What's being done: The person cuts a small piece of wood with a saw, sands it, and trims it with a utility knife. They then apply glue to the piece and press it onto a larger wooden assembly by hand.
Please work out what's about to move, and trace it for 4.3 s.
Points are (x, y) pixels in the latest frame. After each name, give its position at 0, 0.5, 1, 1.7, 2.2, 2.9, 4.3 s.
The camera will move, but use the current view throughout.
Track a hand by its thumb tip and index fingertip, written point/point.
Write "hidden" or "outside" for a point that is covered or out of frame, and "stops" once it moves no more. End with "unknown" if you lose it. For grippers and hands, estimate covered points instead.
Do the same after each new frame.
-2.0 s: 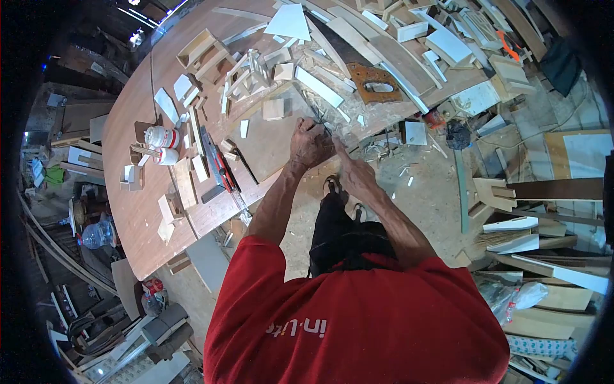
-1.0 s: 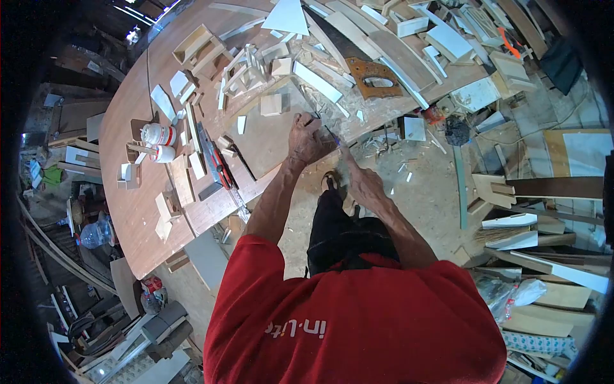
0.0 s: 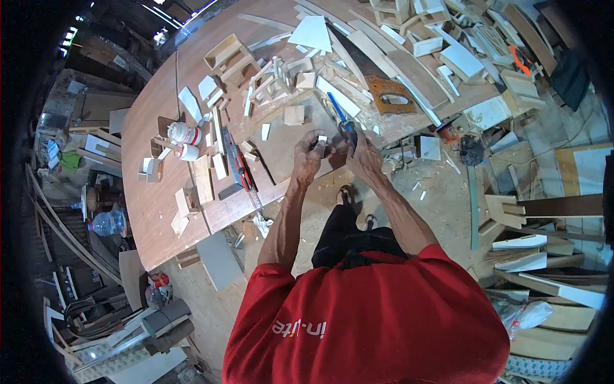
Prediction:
blue-bladed saw with red handle: (346, 128) (328, 109) (336, 99) stops
small white-faced wood piece: (322, 139) (310, 136) (318, 107) (358, 99) (373, 118) (338, 86) (350, 98)
long flat sanding block: (418, 78) (418, 78) (418, 78) (424, 71) (382, 113) (389, 116) (367, 112)
thin dark pencil: (313, 143) (300, 138) (306, 111) hidden hidden (324, 90) (331, 97)
left hand: (323, 140)/(327, 136) (311, 137)/(313, 128) (318, 110)/(322, 103) (358, 98)/(362, 102) (371, 119)/(374, 123) (338, 84)/(342, 87) (343, 90)/(346, 91)
right hand: (351, 149)/(360, 130) (346, 131)/(352, 124) (412, 99)/(417, 95) (426, 82)/(433, 76) (386, 122)/(385, 117) (394, 125)/(393, 118) (377, 117)/(364, 118)

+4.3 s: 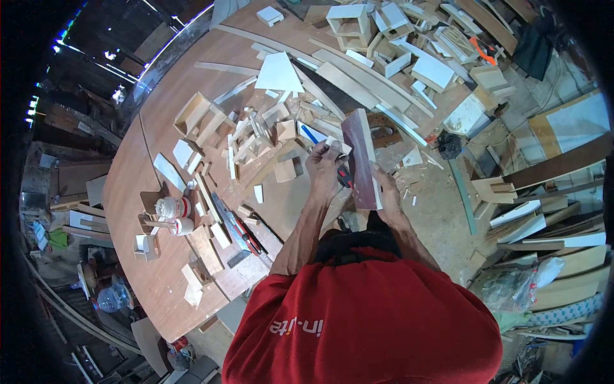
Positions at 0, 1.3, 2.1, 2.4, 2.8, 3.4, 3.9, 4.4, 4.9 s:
small white-faced wood piece: (343, 149) (353, 141) (362, 156) (358, 155) (361, 157) (350, 156) (349, 160) (354, 162) (357, 164)
long flat sanding block: (362, 159) (369, 158) (373, 144) (369, 147) (373, 144) (372, 147) (375, 173) (364, 164) (363, 156)
thin dark pencil: (323, 152) (335, 148) (346, 161) (346, 160) (352, 166) (336, 165) (332, 161) (340, 162) (333, 168)
left hand: (335, 143)/(337, 143) (350, 140)/(354, 148) (360, 152)/(360, 164) (360, 152)/(360, 156) (361, 159)/(363, 152) (352, 161)/(352, 157) (345, 155)/(345, 153) (352, 158)/(352, 165) (357, 160)/(356, 166)
right hand: (376, 165)/(361, 167) (382, 167)/(370, 161) (376, 152)/(374, 141) (375, 155)/(374, 141) (380, 152)/(372, 142) (382, 155)/(372, 146) (383, 184)/(379, 167) (371, 178)/(369, 162) (367, 166)/(365, 161)

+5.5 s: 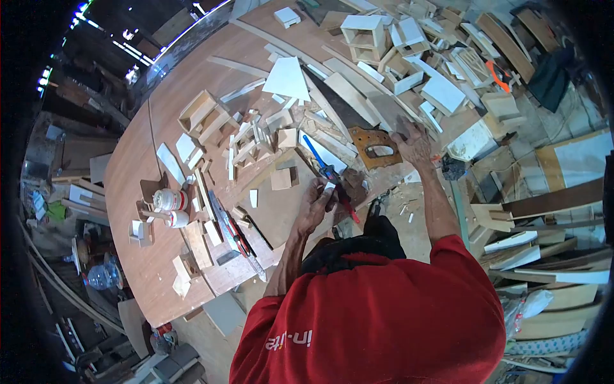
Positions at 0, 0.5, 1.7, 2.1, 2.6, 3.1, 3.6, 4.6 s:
small white-faced wood piece: (329, 187) (323, 184) (297, 184) (284, 179) (271, 170) (270, 176) stops
thin dark pencil: (319, 190) (313, 183) (313, 189) (310, 190) (296, 188) (300, 181) stops
left hand: (330, 188)/(332, 186) (319, 190)/(314, 173) (299, 186)/(300, 182) (284, 183)/(285, 176) (280, 178)/(279, 166) (277, 181)/(274, 173) stops
right hand: (392, 136)/(402, 115) (327, 186)/(323, 179) (308, 190)/(306, 182) (306, 194)/(303, 183) (290, 191)/(296, 182) (295, 182)/(298, 178) stops

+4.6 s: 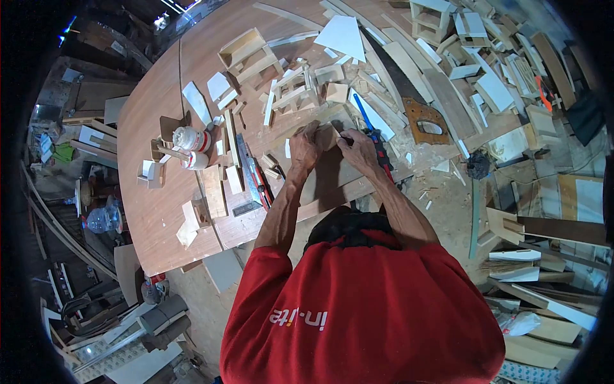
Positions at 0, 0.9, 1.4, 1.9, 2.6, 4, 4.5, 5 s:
small white-faced wood piece: (313, 127) (309, 122) (314, 130) (315, 129) (315, 129) (309, 171) (258, 205) (248, 214)
thin dark pencil: (345, 138) (335, 122) (335, 123) (340, 129) (340, 129) (364, 159) (276, 172) (272, 182)
red utility knife: (259, 186) (259, 186) (259, 186) (259, 186) (259, 186) (259, 186) (259, 186) (249, 174)
left hand: (319, 138)/(318, 123) (317, 136)/(312, 118) (306, 139)/(298, 124) (323, 136)/(321, 127) (319, 135)/(320, 127) (311, 175)/(308, 172) (258, 206)/(259, 207) (250, 220)/(245, 214)
right hand: (341, 138)/(344, 136) (328, 120)/(339, 126) (326, 122)/(340, 127) (334, 132)/(337, 128) (337, 134)/(338, 127) (358, 157)/(361, 156) (283, 190)/(286, 183) (265, 194)/(261, 172)

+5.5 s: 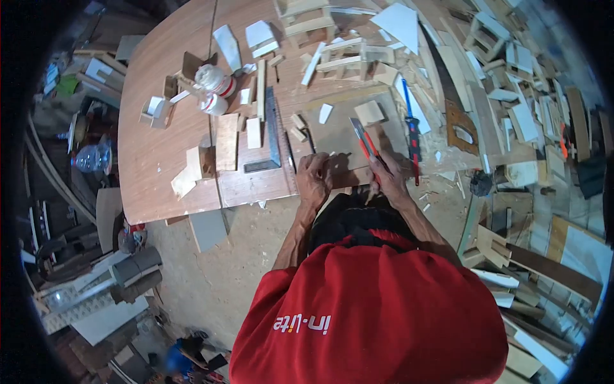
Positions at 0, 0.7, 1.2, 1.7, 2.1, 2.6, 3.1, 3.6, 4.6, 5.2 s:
small white-faced wood piece: (329, 156) (381, 154) (382, 153) (384, 155) (381, 153) (381, 152) (383, 154) (386, 152) (380, 152) (380, 150)
red utility knife: (367, 146) (397, 170) (396, 171) (395, 171) (395, 171) (395, 171) (392, 170) (396, 174) (401, 174) (393, 168)
left hand: (325, 163)/(325, 155) (375, 161)/(379, 153) (375, 162)/(380, 155) (379, 164)/(384, 155) (378, 162)/(383, 155) (381, 167)/(384, 154) (380, 166)/(381, 156) (380, 154)/(379, 152) (379, 158)/(383, 152) (377, 164)/(380, 151)
right hand: (370, 161)/(367, 163) (391, 181)/(394, 178) (388, 178)/(394, 172) (391, 176)/(394, 181) (391, 176)/(394, 180) (392, 178)/(395, 180) (388, 178)/(392, 178) (391, 183)/(396, 181) (397, 176)/(398, 176) (387, 176)/(391, 175)

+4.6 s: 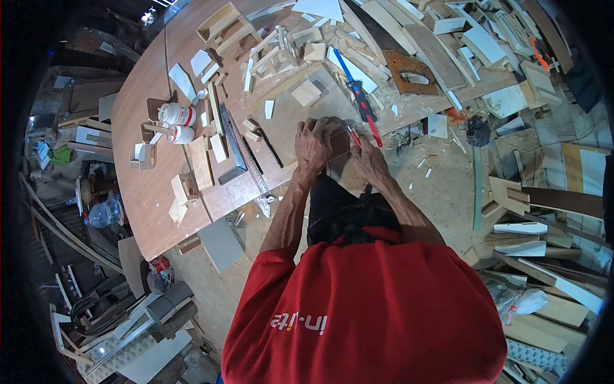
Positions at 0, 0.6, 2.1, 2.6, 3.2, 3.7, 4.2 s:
right hand: (352, 143)/(357, 143) (346, 147)/(353, 145) (351, 156)/(354, 146) (344, 147)/(350, 146) (348, 152)/(355, 156) (354, 145)/(359, 145) (346, 148)/(353, 145)

